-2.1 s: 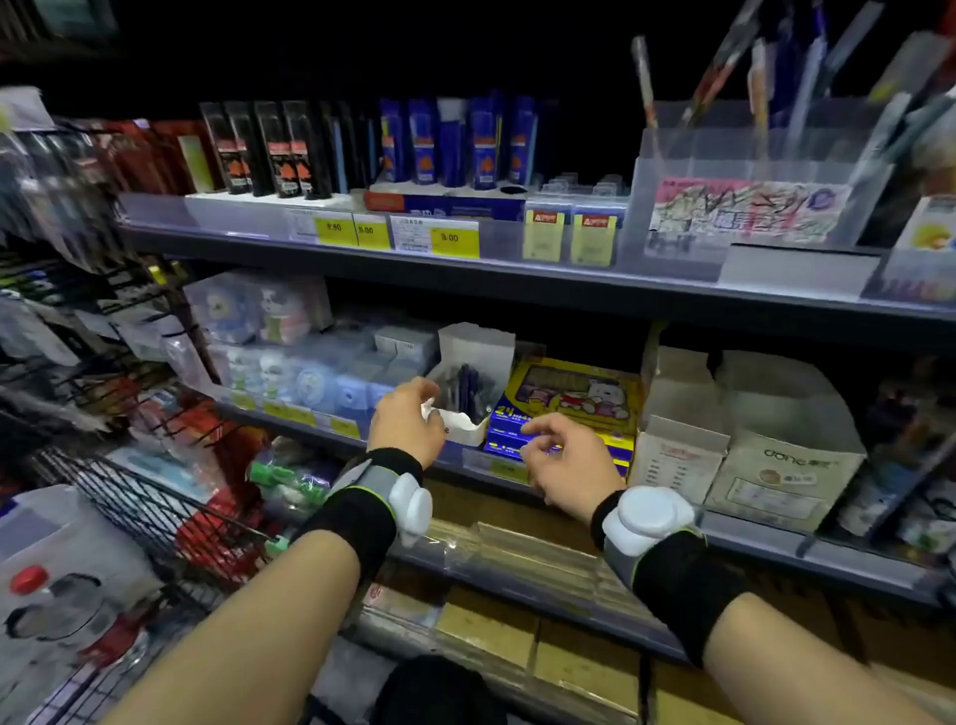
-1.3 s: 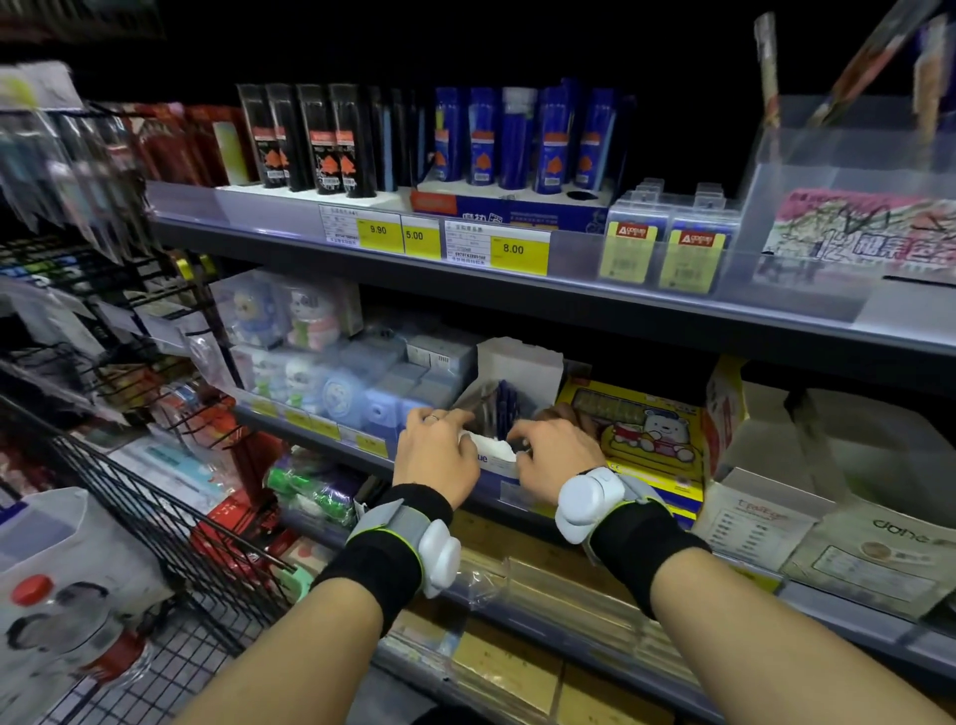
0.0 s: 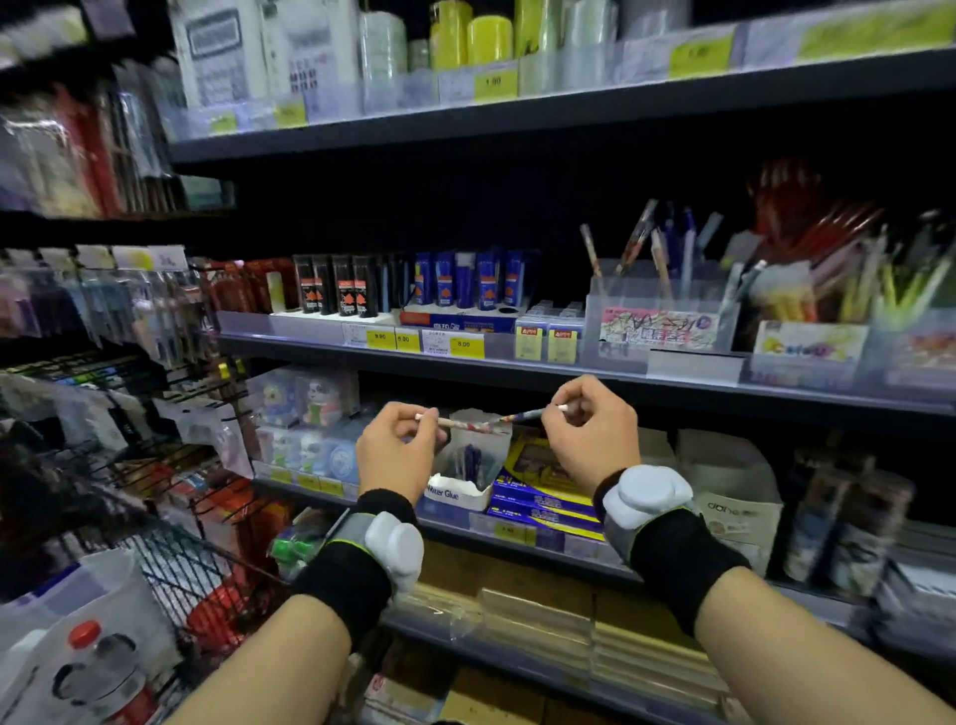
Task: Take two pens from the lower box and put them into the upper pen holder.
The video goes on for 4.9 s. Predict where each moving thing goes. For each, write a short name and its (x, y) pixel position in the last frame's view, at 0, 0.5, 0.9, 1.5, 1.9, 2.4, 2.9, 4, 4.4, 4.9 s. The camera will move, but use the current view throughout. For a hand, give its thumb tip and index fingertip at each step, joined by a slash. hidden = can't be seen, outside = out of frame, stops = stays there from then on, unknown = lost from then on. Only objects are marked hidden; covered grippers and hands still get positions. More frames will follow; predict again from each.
pink patterned pen with clear cap: (460, 425) (501, 366) (560, 307) (577, 223) (594, 222) (594, 231) (593, 275) (612, 277) stops
blue patterned pen with clear cap: (535, 413) (598, 334) (613, 308) (654, 226) (655, 227) (638, 235) (620, 272) hidden hidden hidden
left hand: (432, 411)/(433, 423) (472, 402)/(480, 399) (547, 358)/(565, 348) (577, 294)/(580, 289) (592, 282)/(595, 265) (593, 273)/(595, 272) (589, 284)/(586, 278) (479, 427)/(482, 429) (456, 475)/(465, 463) (447, 514)/(461, 473)
right hand: (552, 412)/(553, 411) (648, 387)/(639, 385) (635, 362)/(609, 354) (640, 304)/(649, 303) (626, 288)/(624, 277) (622, 266)/(632, 285) (610, 274)/(629, 289) (514, 431)/(510, 428) (502, 469)/(487, 468) (474, 471)/(466, 471)

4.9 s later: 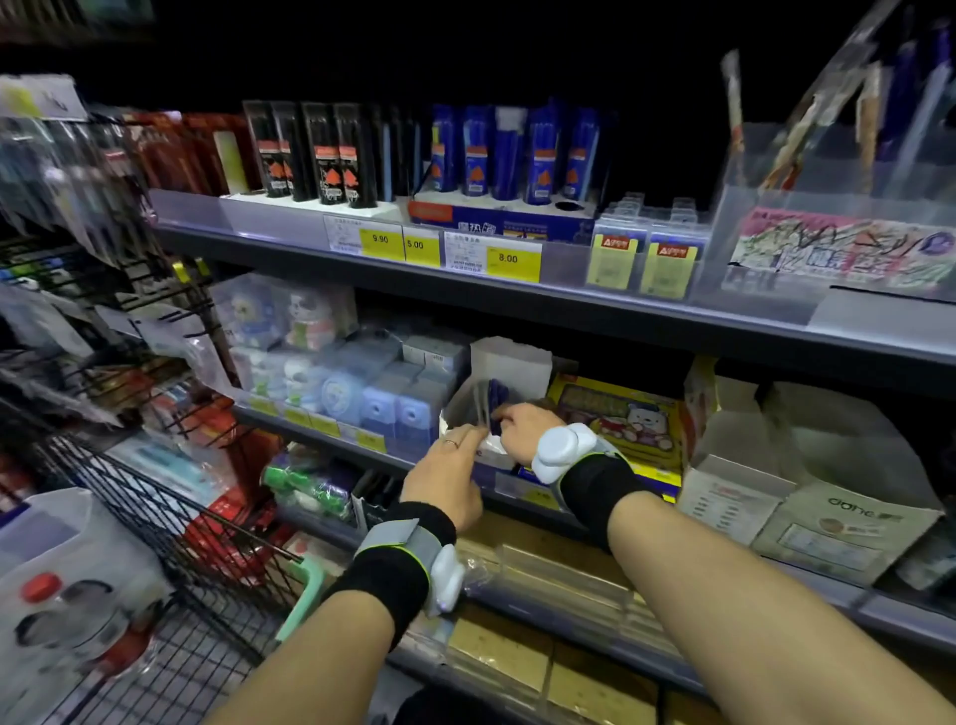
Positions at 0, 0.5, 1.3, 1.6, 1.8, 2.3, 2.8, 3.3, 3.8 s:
white retractable pen: hidden hidden hidden hidden hidden (517, 404) (511, 410) (613, 353) (750, 296)
dark blue retractable pen: hidden hidden hidden hidden hidden (518, 388) (508, 393) (631, 354) (764, 288)
left hand: (469, 481)/(487, 428) (466, 483)/(484, 431) (471, 486)/(481, 434) (471, 484)/(481, 432) (471, 486)/(482, 432) (475, 461)/(480, 427) (506, 407)/(519, 415) (603, 334)/(620, 329) (770, 254)/(764, 238)
right hand: (504, 426)/(492, 422) (491, 432)/(483, 426) (493, 430)/(492, 430) (495, 426)/(498, 429) (505, 420)/(493, 424) (524, 404)/(498, 403) (544, 431)/(521, 439) (656, 418)/(679, 387) (741, 303)/(776, 313)

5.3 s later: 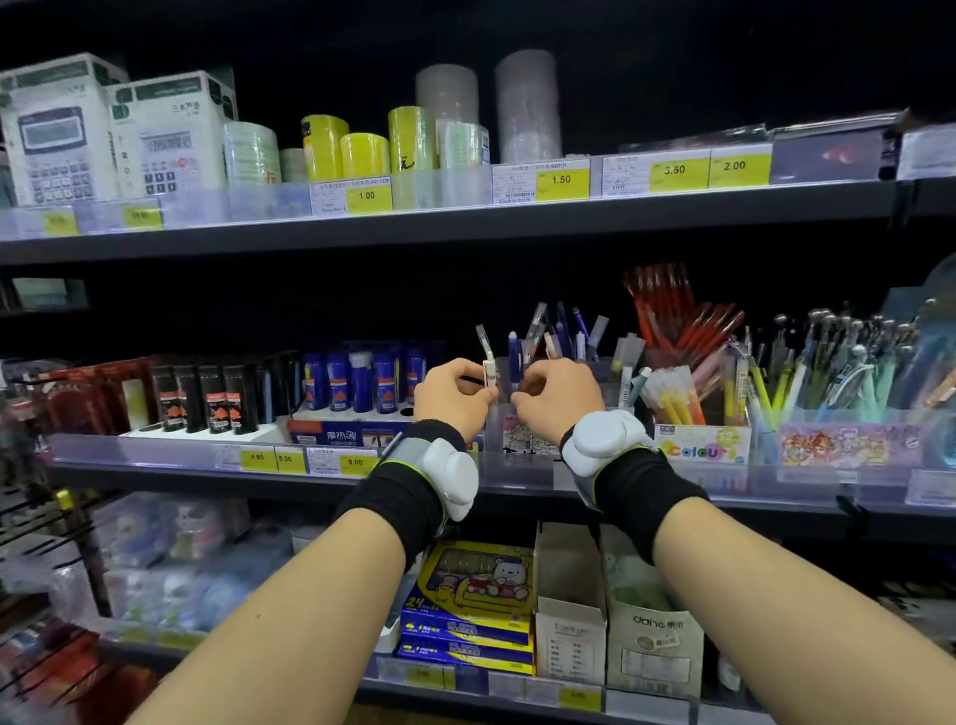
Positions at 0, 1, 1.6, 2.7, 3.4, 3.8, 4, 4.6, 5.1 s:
yellowish pen with clear cap: hidden hidden hidden hidden hidden hidden hidden (399, 552) (427, 583)
slim blue pen: hidden hidden hidden hidden (402, 580) (401, 580) (395, 569) (411, 559) (447, 562)
left hand: (492, 385)/(490, 376) (426, 479)/(420, 492) (364, 606)/(376, 599) (393, 622)/(375, 604) (391, 620)/(373, 611) (389, 616)/(372, 613) (371, 606)/(370, 600) (389, 585)/(394, 572) (418, 613)/(422, 600)
right hand: (518, 393)/(521, 401) (453, 476)/(463, 485) (426, 595)/(435, 611) (440, 604)/(459, 606) (441, 605)/(455, 608) (443, 605)/(455, 607) (443, 603)/(455, 608) (433, 604)/(445, 601) (431, 569)/(432, 570)

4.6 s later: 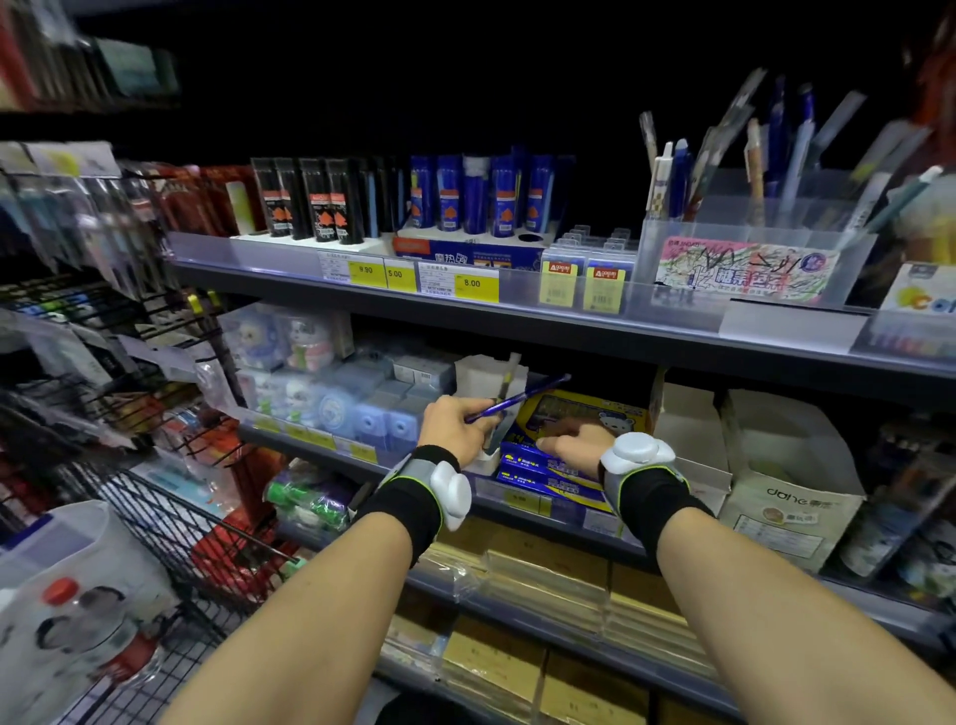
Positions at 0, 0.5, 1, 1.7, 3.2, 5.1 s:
yellowish pen with clear cap: (505, 389) (541, 419) (596, 306) (707, 129) (707, 182) (707, 182)
slim blue pen: (517, 398) (566, 402) (709, 237) (819, 137) (724, 186) (724, 186)
left hand: (494, 418)/(498, 407) (530, 446)/(532, 436) (596, 340)/(596, 319) (707, 149)/(720, 133) (503, 397)/(510, 403) (488, 449)/(477, 436)
right hand: (536, 442)/(545, 442) (550, 406)/(548, 408) (694, 232)/(697, 230) (827, 132)/(814, 122) (591, 400)/(599, 410) (553, 446)/(566, 442)

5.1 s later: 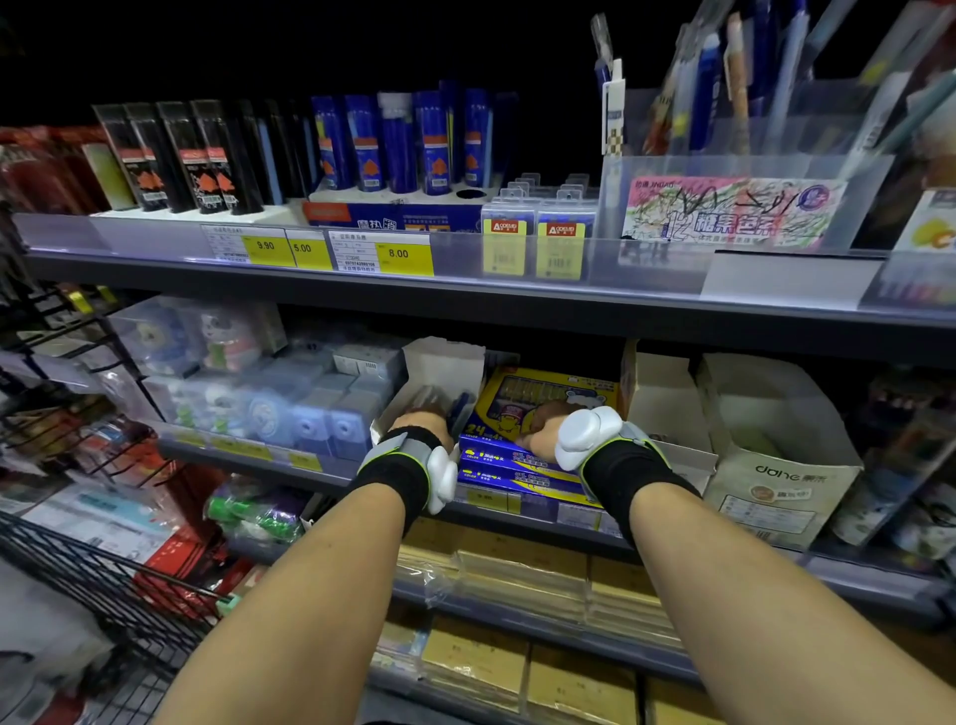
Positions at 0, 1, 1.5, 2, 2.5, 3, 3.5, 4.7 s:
gray patterned pen with clear cap: hidden (454, 385) (466, 393) (521, 383) (646, 261) outside outside (690, 111)
blue pen: hidden (459, 391) (473, 399) (534, 392) (667, 263) (844, 14) (804, 8) (733, 88)
left hand: (448, 443)/(435, 429) (429, 428)/(425, 424) (449, 424)/(460, 402) (515, 445)/(525, 417) (649, 284)/(662, 271) (731, 60)/(738, 20) (708, 15)/outside (693, 133)/(678, 145)
right hand: (519, 434)/(534, 426) (523, 440)/(543, 438) (517, 446)/(532, 444) (516, 399)/(522, 395) (657, 227)/(688, 259) outside outside (727, 124)/(761, 77)

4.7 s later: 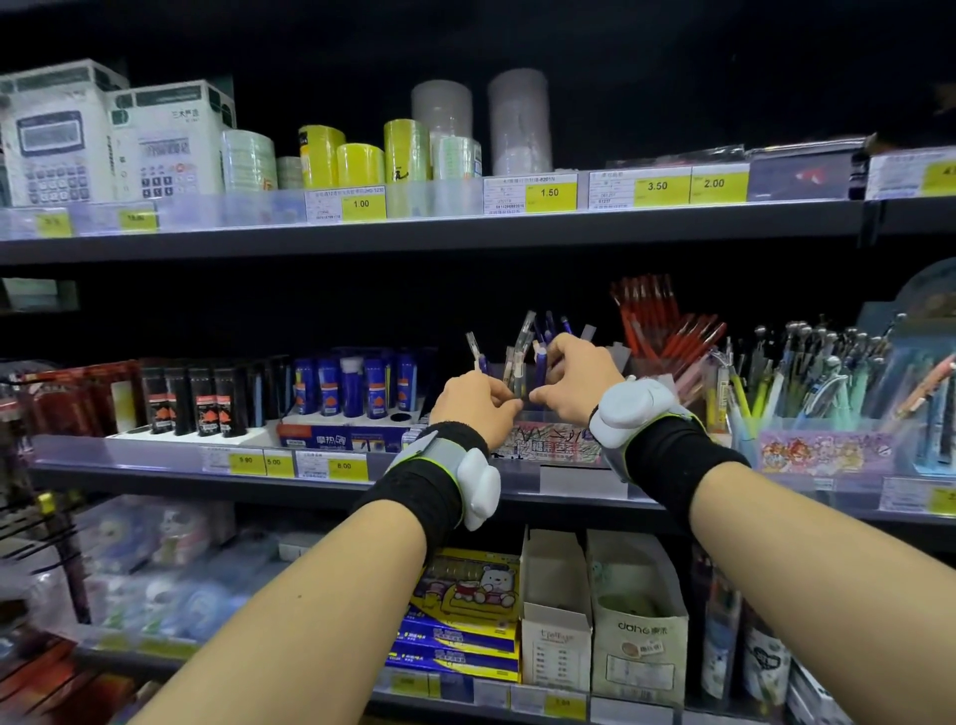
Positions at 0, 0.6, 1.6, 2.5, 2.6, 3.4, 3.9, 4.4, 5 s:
translucent white pen: hidden hidden hidden hidden hidden hidden (378, 582) (383, 555) (417, 578)
translucent white pen: hidden hidden hidden hidden hidden hidden (383, 584) (391, 557) (424, 582)
left hand: (519, 398)/(515, 401) (511, 407)/(514, 398) (365, 605)/(373, 601) (370, 623)/(345, 607) (369, 623)/(348, 605) (372, 629)/(356, 612) (371, 621)/(359, 598) (373, 587)/(380, 568) (409, 625)/(417, 597)
right hand: (535, 395)/(547, 373) (524, 399)/(539, 418) (429, 605)/(448, 620) (450, 618)/(462, 617) (443, 614)/(460, 613) (448, 624)/(465, 627) (445, 624)/(463, 621) (445, 619)/(463, 621) (424, 622)/(435, 598)

